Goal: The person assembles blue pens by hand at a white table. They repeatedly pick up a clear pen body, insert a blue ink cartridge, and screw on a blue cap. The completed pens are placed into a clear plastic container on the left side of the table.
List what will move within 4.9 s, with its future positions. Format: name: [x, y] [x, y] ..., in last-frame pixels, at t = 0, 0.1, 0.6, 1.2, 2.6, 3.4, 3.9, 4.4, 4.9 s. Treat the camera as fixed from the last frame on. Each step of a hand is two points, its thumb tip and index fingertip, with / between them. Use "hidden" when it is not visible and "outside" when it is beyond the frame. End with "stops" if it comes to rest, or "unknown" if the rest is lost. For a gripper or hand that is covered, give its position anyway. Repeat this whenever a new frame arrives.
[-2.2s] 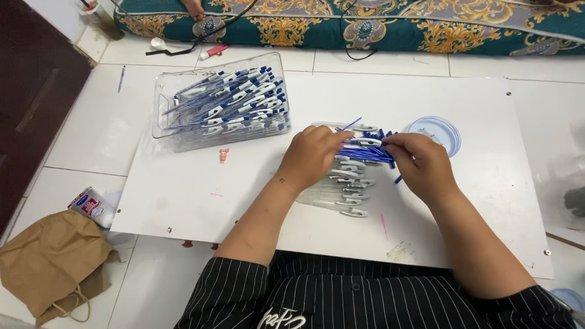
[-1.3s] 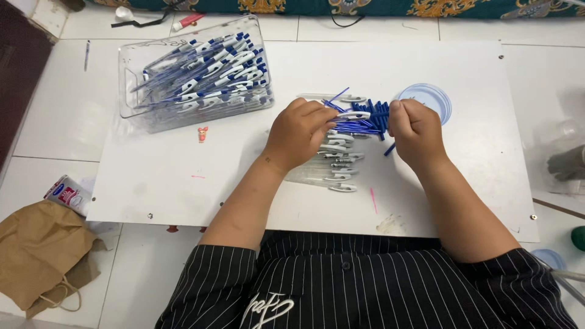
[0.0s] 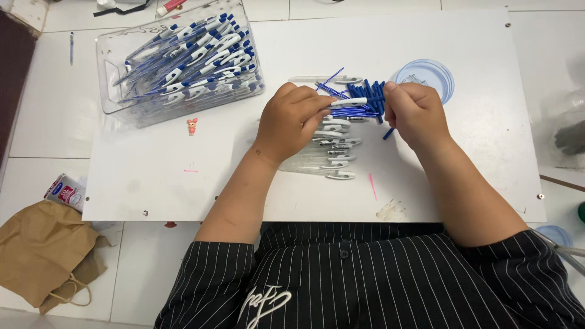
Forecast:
clear pen with white clip: [331, 103] [331, 102] [328, 100] [326, 100] [327, 101] [323, 99] [333, 107] [306, 88] [309, 87]
blue ink cartridge: hidden hidden hidden hidden hidden hidden hidden [350, 98] [333, 95]
left hand: [328, 108]/[335, 101] [329, 107]/[334, 101] [325, 106]/[330, 98] [323, 106]/[329, 99] [328, 108]/[331, 101] [317, 101]/[327, 95] [325, 96]/[345, 100] [297, 86]/[312, 84] [298, 82]/[314, 82]
right hand: [389, 87]/[385, 117] [389, 85]/[382, 118] [380, 89]/[376, 87] [386, 93]/[380, 88] [379, 102]/[377, 91] [380, 103]/[385, 95] [371, 89]/[353, 111] [373, 101]/[372, 106] [350, 104]/[347, 97]

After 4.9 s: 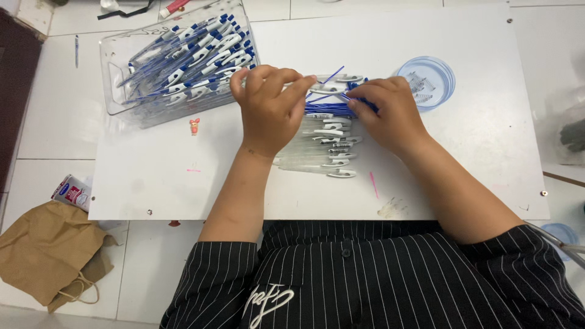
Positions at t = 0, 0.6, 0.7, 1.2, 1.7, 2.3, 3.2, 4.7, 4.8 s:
clear pen with white clip: [309, 87] [347, 87] [333, 86] [314, 123] [312, 123] hidden hidden hidden hidden
clear pen with white clip: hidden hidden hidden hidden hidden [184, 64] [340, 98] [339, 103] [339, 103]
left hand: [297, 82]/[313, 82] [336, 70]/[352, 80] [319, 82]/[341, 80] [310, 129]/[315, 119] [302, 134]/[314, 122] [190, 67]/[189, 63] [349, 108]/[353, 90] [332, 108]/[347, 96] [332, 108]/[346, 95]
right hand: [350, 103]/[347, 97] [377, 82]/[375, 109] [386, 83]/[382, 103] [431, 63]/[423, 56] [420, 79]/[417, 67] [449, 107]/[448, 102] [373, 97]/[374, 93] [379, 83]/[377, 98] [381, 82]/[378, 98]

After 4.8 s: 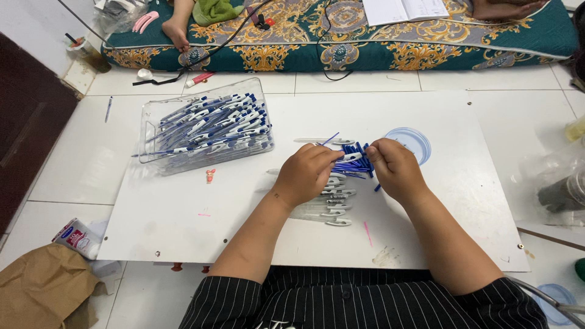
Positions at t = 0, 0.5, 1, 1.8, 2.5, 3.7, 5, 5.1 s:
clear pen with white clip: [336, 159] [328, 156] [327, 145] [342, 155] [308, 155] [334, 146] hidden hidden
left hand: [331, 163]/[342, 153] [331, 162]/[335, 149] [323, 153]/[339, 137] [344, 151]/[345, 158] [311, 157]/[326, 142] [334, 152]/[350, 146] [221, 110]/[220, 107] [222, 116]/[219, 112]
right hand: [370, 145]/[369, 157] [390, 134]/[386, 153] [377, 145]/[376, 142] [372, 140]/[354, 160] [368, 154]/[370, 153] [362, 149]/[355, 162] [401, 140]/[402, 142] [402, 142]/[402, 138]

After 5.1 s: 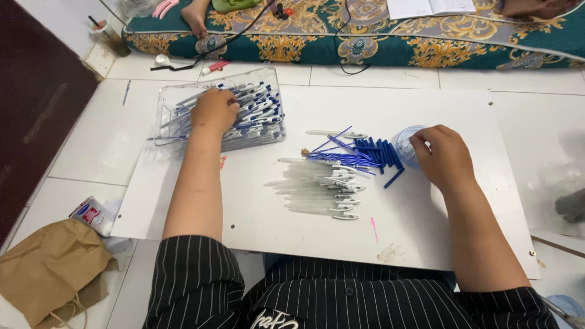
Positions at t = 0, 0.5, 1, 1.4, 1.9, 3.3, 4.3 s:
clear pen with white clip: [229, 103] [337, 132] [356, 149] [355, 153] stops
blue pen cap: hidden hidden [387, 145] [387, 151] [386, 148] [385, 147] [378, 153]
left hand: [236, 104]/[233, 100] [343, 140]/[343, 128] [354, 158]/[356, 149] [354, 160]/[356, 153] [358, 159]/[369, 144] [353, 157]/[372, 145] [348, 162]/[369, 150]
right hand: [417, 140]/[417, 136] [380, 148]/[377, 136] [388, 148]/[387, 144] [390, 143]/[386, 152] [397, 135]/[389, 155] [396, 136]/[390, 155] [382, 151]/[377, 150]

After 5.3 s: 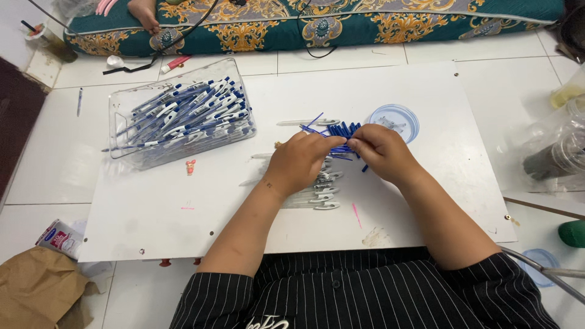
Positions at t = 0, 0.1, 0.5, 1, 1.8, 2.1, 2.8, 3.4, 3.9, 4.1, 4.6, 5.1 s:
clear pen with white clip: [325, 144] [326, 144] [324, 143] [318, 146] [301, 138] [310, 138] [323, 130] [294, 149] [277, 144] [292, 154] [300, 160] hidden
blue pen cap: [352, 141] [353, 141] [355, 136] [353, 138] [369, 124] [372, 143] hidden hidden hidden hidden hidden hidden
left hand: [321, 149]/[342, 139] [323, 152]/[344, 141] [322, 150]/[345, 134] [324, 148]/[333, 134] [311, 143]/[315, 129] [311, 144]/[323, 134] [332, 135]/[335, 139] [314, 153]/[319, 135] [291, 143]/[298, 133] [317, 156]/[319, 155] [318, 162]/[322, 155] [283, 123]/[285, 124]
right hand: [353, 139]/[352, 141] [351, 134]/[352, 150] [359, 125]/[357, 145] [354, 138]/[352, 133] [377, 124]/[380, 125] [364, 150]/[373, 141] [358, 130]/[351, 150] [340, 148]/[340, 151] [327, 147]/[322, 131] [325, 157]/[319, 146] [398, 112]/[398, 105] [405, 113]/[405, 114]

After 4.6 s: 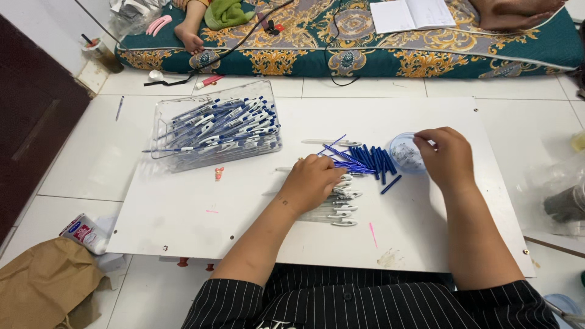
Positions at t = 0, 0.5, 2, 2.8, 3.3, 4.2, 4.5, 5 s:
clear pen with white clip: hidden hidden [345, 158] [341, 155] [339, 160] [356, 160] [349, 151] [316, 158]
left hand: [339, 180]/[343, 174] [310, 140]/[311, 141] [345, 165]/[348, 155] [344, 162]/[359, 146] [344, 165]/[357, 154] [362, 165]/[369, 163] [359, 152]/[362, 156] [317, 161]/[344, 152]
right hand: [417, 140]/[418, 134] [424, 142]/[424, 143] [378, 159]/[375, 151] [377, 151]/[371, 149] [375, 154]/[370, 160] [391, 139]/[364, 166] [378, 152]/[373, 172] [373, 164]/[374, 165]

